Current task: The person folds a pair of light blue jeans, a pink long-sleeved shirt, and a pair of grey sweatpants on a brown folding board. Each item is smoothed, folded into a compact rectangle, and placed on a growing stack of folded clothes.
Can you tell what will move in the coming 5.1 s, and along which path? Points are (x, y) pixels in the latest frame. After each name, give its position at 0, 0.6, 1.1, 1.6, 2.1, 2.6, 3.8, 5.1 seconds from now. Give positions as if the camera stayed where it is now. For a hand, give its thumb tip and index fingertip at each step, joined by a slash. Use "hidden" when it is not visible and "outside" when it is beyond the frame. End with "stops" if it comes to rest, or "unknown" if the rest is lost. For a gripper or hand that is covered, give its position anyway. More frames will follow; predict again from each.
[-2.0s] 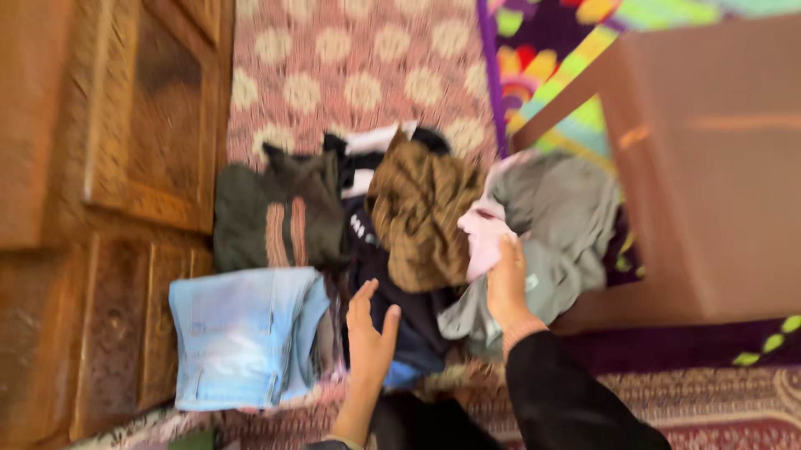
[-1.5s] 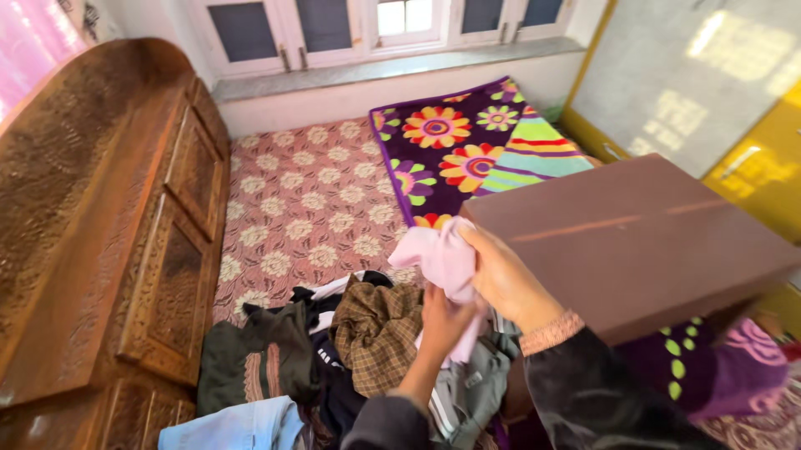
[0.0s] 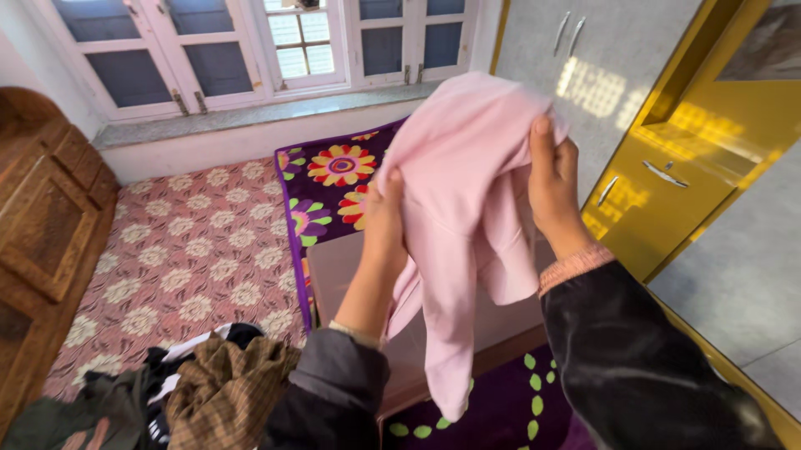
pink long-sleeved shirt: (461, 200) (434, 278) (444, 274) (447, 256) (422, 277) (439, 277) (463, 209) (459, 257)
left hand: (393, 179)/(402, 171) (419, 288)/(420, 291) (454, 271)/(454, 271) (408, 234)/(391, 224) (440, 305)/(437, 295) (438, 271)/(426, 263) (334, 218)/(319, 220) (467, 300)/(462, 299)
right hand: (539, 129)/(510, 132) (507, 278)/(503, 275) (486, 287)/(476, 290) (484, 251)/(488, 232) (456, 271)/(444, 263) (450, 251)/(447, 250) (550, 124)/(530, 127) (479, 278)/(470, 277)

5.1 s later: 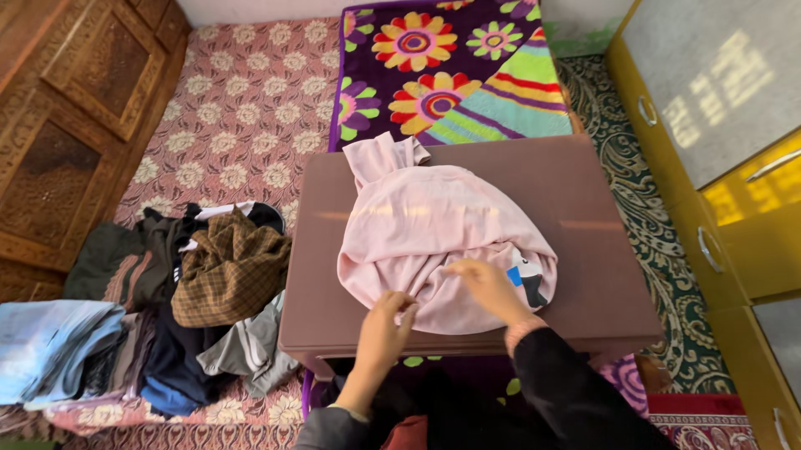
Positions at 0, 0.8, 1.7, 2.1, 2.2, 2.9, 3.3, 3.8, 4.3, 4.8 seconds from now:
pink long-sleeved shirt: (441, 244) (428, 245) (415, 236) (417, 252) (417, 265) (459, 253) (452, 287) (456, 265) (450, 273) (447, 276)
left hand: (416, 308)/(411, 304) (454, 255)/(427, 224) (383, 229)/(396, 235) (422, 285)/(414, 270) (424, 265)/(430, 248) (407, 163)/(439, 160) (454, 209)/(453, 224) (443, 270)/(446, 232) (428, 235)/(440, 235) (436, 243)/(442, 234)
right hand: (462, 272)/(455, 266) (498, 229)/(484, 232) (430, 283)/(436, 266) (459, 239)/(448, 242) (465, 223)/(458, 230) (552, 150)/(543, 146) (424, 256)/(417, 261) (488, 215)/(479, 210) (448, 254)/(441, 246) (457, 251)/(454, 236)

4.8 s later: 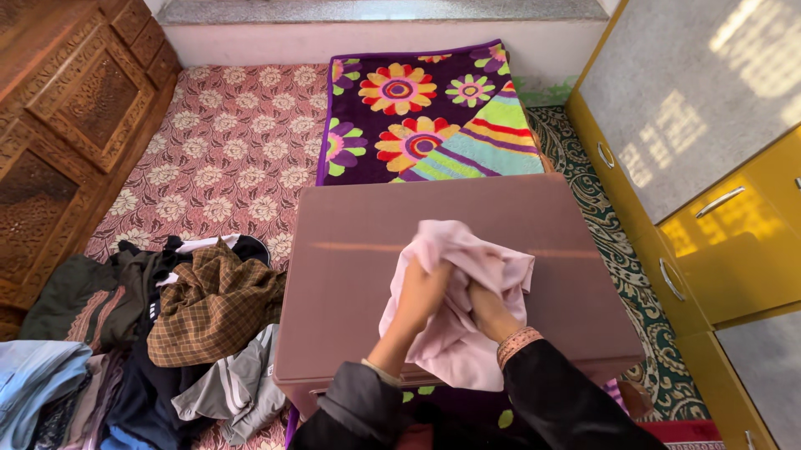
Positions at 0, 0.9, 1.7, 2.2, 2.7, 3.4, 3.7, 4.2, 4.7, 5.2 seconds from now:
pink long-sleeved shirt: (458, 297) (466, 288) (463, 289) (459, 292) (453, 295) (438, 257) (454, 235) (455, 282) (478, 276) (493, 263)
left hand: (455, 263)/(459, 255) (468, 299)/(462, 266) (463, 304)/(463, 281) (457, 300)/(460, 284) (400, 263)/(403, 267) (349, 173)/(363, 153) (293, 160)/(299, 136) (372, 252)/(360, 249) (418, 278)/(413, 275) (440, 238)/(450, 227)
right hand: (463, 275)/(458, 261) (481, 263)/(475, 250) (453, 285)/(452, 268) (444, 313)/(445, 291) (440, 295)/(428, 285) (448, 282)/(446, 265) (560, 239)/(547, 224) (514, 216)/(532, 187) (484, 316)/(479, 313) (448, 266)/(439, 261)

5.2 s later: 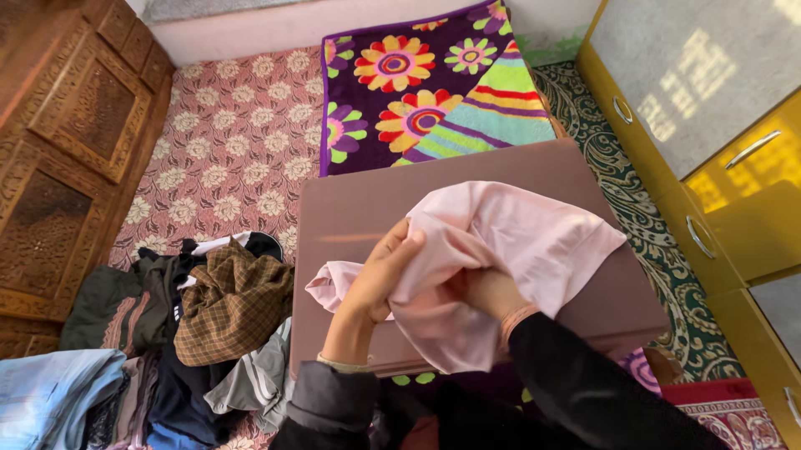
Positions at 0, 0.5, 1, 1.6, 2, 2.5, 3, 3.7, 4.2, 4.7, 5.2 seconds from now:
pink long-sleeved shirt: (482, 256) (465, 255) (469, 258) (462, 264) (458, 266) (455, 267) (455, 267) (455, 266) (433, 275) (432, 277) (479, 252)
left hand: (422, 237)/(435, 223) (418, 230)/(433, 222) (423, 230)/(423, 210) (436, 255)/(436, 230) (445, 277)/(433, 249) (444, 275)/(438, 268) (416, 264)/(426, 258) (435, 272)/(448, 264) (350, 258)/(357, 253) (333, 267)/(344, 252) (435, 265)/(405, 203)
right hand: (436, 263)/(428, 257) (437, 257)/(433, 251) (417, 270)/(415, 263) (424, 266)/(423, 252) (431, 247)/(427, 235) (430, 248)/(426, 238) (416, 276)/(413, 270) (431, 262)/(426, 263) (503, 233)/(496, 235) (501, 238)/(501, 204) (533, 151)/(510, 161)

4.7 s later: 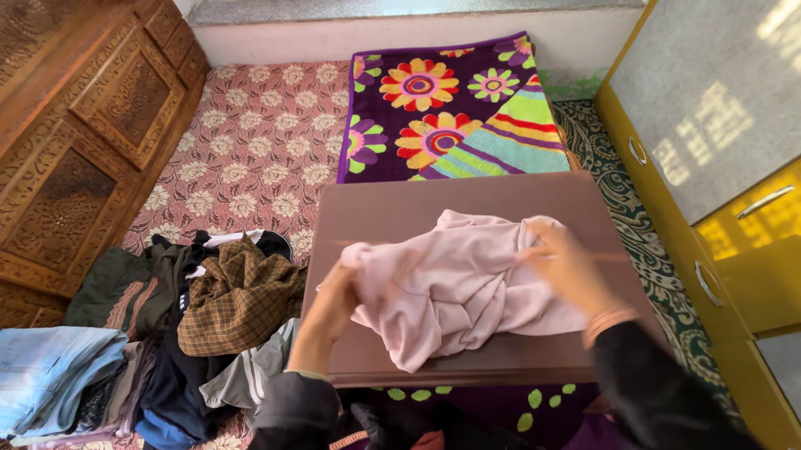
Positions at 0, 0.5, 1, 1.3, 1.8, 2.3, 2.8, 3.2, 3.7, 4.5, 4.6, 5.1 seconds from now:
pink long-sleeved shirt: (451, 285) (506, 261) (561, 240) (557, 193) (604, 141) (456, 231) (446, 247) (464, 237) (481, 246) (472, 266) (474, 272) (461, 271)
left hand: (359, 264)/(370, 251) (460, 270)/(438, 209) (394, 195)/(393, 185) (391, 87)/(393, 89) (435, 70)/(444, 65) (332, 264)/(327, 258) (341, 312)/(306, 320) (293, 291)/(305, 286) (325, 277)/(342, 275) (334, 322)/(334, 326) (340, 328)/(324, 333) (278, 335)/(291, 336)
right hand: (522, 253)/(524, 222) (569, 170)/(546, 177) outside/(793, 116) outside outside (399, 316)/(389, 306) (573, 279)/(580, 284) (643, 230)/(642, 232) (728, 258)/(728, 252) (695, 278)/(697, 276) (669, 286)/(668, 284) (640, 295)/(634, 303)

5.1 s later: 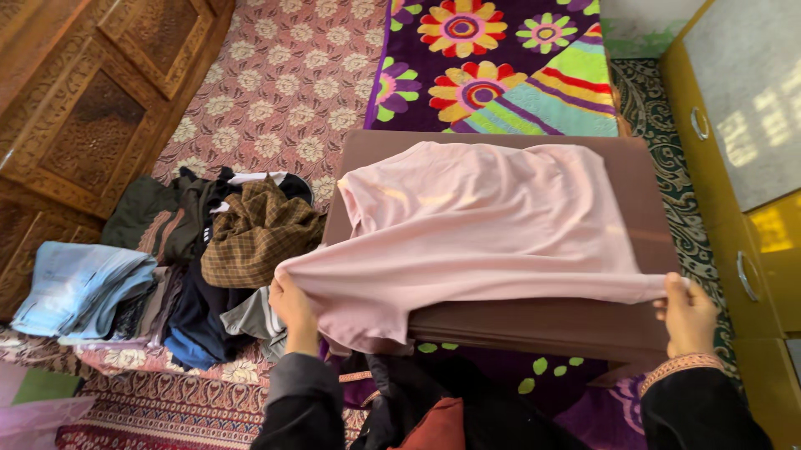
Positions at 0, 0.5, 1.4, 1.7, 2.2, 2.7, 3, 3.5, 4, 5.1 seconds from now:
pink long-sleeved shirt: (476, 231) (509, 203) (522, 207) (508, 217) (513, 210) (499, 205) (494, 208) (501, 212) (527, 208) (515, 223)
left hand: (287, 272)/(300, 274) (310, 195)/(329, 198) (338, 237)/(353, 240) (348, 260)/(357, 260) (388, 249)/(394, 222) (366, 224)/(365, 218) (330, 267)/(328, 266) (357, 244)/(343, 234) (305, 305)/(285, 297) (400, 156)/(389, 145)
right hand: (670, 279)/(661, 286) (770, 220)/(737, 218) (780, 280)/(768, 274) (694, 279)/(718, 283) (436, 233)/(432, 236) (443, 234)/(440, 234) (448, 258)/(454, 239) (543, 251)/(554, 234) (546, 254)/(559, 233) (522, 207)/(533, 193)

